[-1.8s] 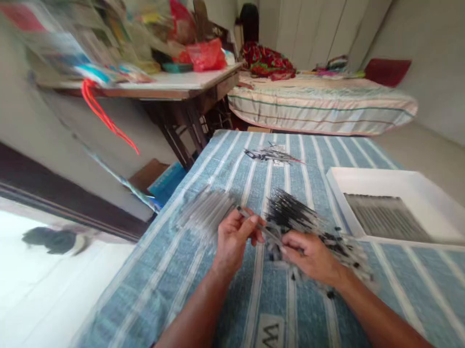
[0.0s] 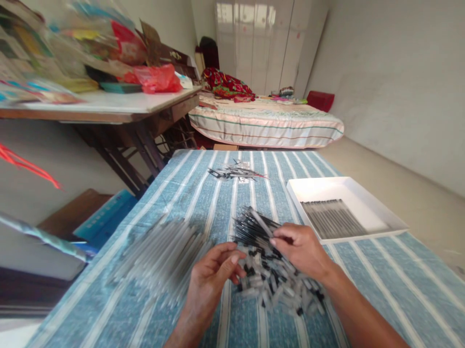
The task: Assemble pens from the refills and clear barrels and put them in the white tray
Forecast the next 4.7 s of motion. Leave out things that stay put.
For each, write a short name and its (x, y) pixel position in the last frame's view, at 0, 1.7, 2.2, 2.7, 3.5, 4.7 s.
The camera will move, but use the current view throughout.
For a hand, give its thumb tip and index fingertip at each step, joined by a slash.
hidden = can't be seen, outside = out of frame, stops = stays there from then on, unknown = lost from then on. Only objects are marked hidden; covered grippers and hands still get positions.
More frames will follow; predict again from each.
assembled clear pen with black end: (267, 229) (327, 218) hidden hidden hidden hidden
clear pen barrel: hidden hidden (207, 255) (207, 253) (209, 254) (223, 262)
left hand: (238, 255)/(236, 247) (212, 251)/(213, 247) (208, 258)/(213, 261) (207, 271)/(208, 276) (218, 271)/(221, 274) (227, 262)/(233, 267)
right hand: (273, 240)/(275, 249) (319, 218)/(324, 223) (282, 233)/(285, 242) (268, 249)/(272, 256) (271, 255)/(274, 259) (280, 243)/(275, 251)

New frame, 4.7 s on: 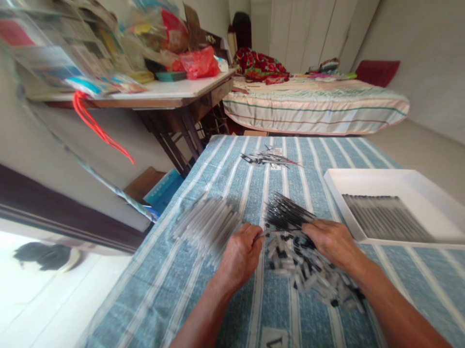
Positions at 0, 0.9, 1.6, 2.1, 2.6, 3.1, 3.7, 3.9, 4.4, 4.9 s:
clear pen barrel: (257, 236) (267, 239) (262, 232) (267, 236) (271, 241) (277, 247) (280, 251) stops
small black end plug: hidden hidden hidden hidden (292, 242) (289, 243) (287, 247) (287, 250) (287, 250) hidden
left hand: (261, 237)/(266, 241) (271, 245)/(278, 242) (267, 238)/(271, 226) (272, 244)/(278, 230) (277, 250)/(284, 239) (280, 257)/(292, 248) (282, 259)/(292, 261) (282, 262)/(291, 268) (282, 262)/(287, 265) (282, 261)/(287, 264)
right hand: (314, 229)/(308, 236) (298, 242)/(287, 235) (298, 248)/(299, 252) (301, 250)/(301, 258) (299, 249)/(295, 253) (294, 250)/(291, 247) (292, 253)/(289, 253) (291, 256)/(288, 256) (287, 252)/(295, 265) (290, 249)/(298, 265)

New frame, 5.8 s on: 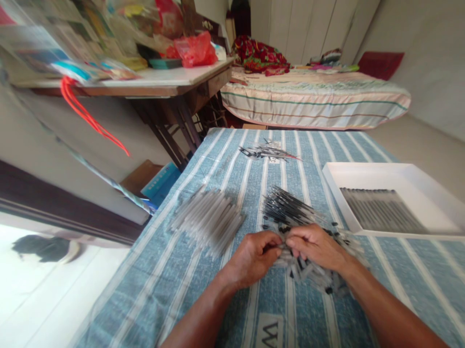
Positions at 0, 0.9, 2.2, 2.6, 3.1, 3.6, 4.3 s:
clear pen barrel: (279, 243) (279, 241) (258, 219) (256, 220) stops
small black end plug: hidden hidden (254, 208) (246, 206) (243, 207) stops
left hand: (279, 251)/(283, 255) (278, 250)/(281, 255) (265, 226)/(260, 229) (262, 222)/(260, 221) stops
right hand: (284, 243)/(293, 255) (287, 240)/(294, 250) (300, 231)/(302, 235) (308, 232)/(309, 236) (309, 233)/(310, 237) (306, 230)/(306, 233) (294, 250)/(300, 255)

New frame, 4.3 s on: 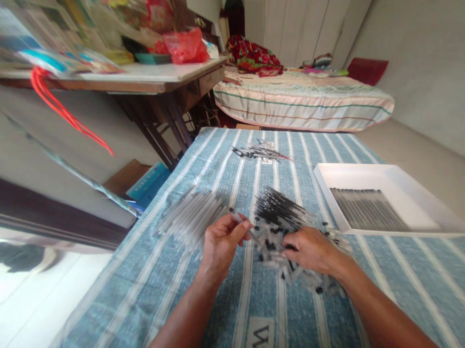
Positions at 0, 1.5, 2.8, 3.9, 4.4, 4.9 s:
clear pen barrel: (246, 224) (252, 229) (290, 203) (355, 202) hidden hidden
small black end plug: (231, 210) (227, 214) (269, 186) hidden hidden hidden
clear pen cap: (286, 246) (271, 240) hidden hidden hidden hidden
left hand: (251, 223)/(249, 224) (252, 225)/(249, 226) (263, 224)/(259, 220) (251, 224)/(247, 221) (226, 215)/(225, 213) (232, 230)/(231, 233)
right hand: (286, 252)/(291, 257) (277, 248)/(284, 253) (300, 213)/(298, 220) (350, 206)/(352, 214) (350, 209)/(355, 216) (331, 201)/(334, 210)

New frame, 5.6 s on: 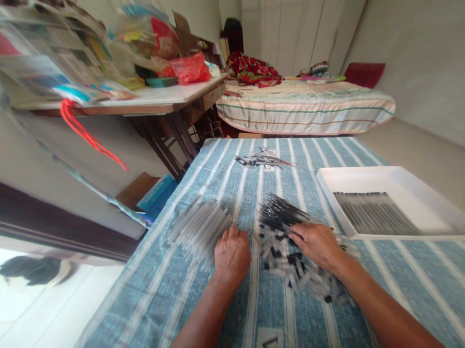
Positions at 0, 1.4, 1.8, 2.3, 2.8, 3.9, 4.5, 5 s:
clear pen barrel: (235, 226) (255, 236) (254, 236) (256, 239) (257, 252) (270, 243) (271, 247) (275, 253)
black ink refill: hidden hidden (283, 229) (281, 232) (278, 244) hidden hidden hidden
left hand: (244, 240)/(243, 245) (260, 238)/(260, 237) (257, 239)/(260, 238) (256, 244)/(260, 246) (254, 259)/(258, 266) (270, 249)/(274, 241) (274, 254)/(277, 251) (279, 259)/(282, 258)
right hand: (292, 235)/(292, 238) (294, 233)/(295, 236) (302, 229)/(300, 234) (304, 231)/(300, 234) (302, 238)/(303, 244) (300, 249)/(300, 249) (294, 243)/(294, 247) (289, 247)/(286, 249)

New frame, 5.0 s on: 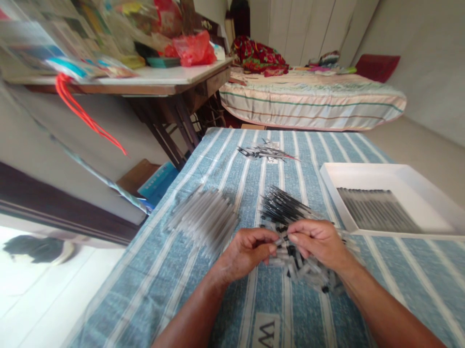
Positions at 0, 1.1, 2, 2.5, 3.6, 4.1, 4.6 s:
clear pen barrel: (275, 243) (276, 244) (277, 243) (276, 244) (276, 243) (267, 236) (258, 227)
small black end plug: (286, 234) (281, 239) (280, 239) hidden hidden (263, 226) hidden
left hand: (279, 249)/(282, 248) (275, 250)/(281, 252) (275, 251)/(280, 255) (276, 252)/(281, 256) (274, 249)/(281, 254) (270, 242)/(271, 249) (261, 231)/(259, 237)
right hand: (290, 237)/(286, 239) (284, 245)/(282, 242) (282, 243)/(289, 254) (281, 244)/(288, 252) (279, 243)/(286, 250) (289, 227)/(290, 236) (296, 225)/(298, 230)

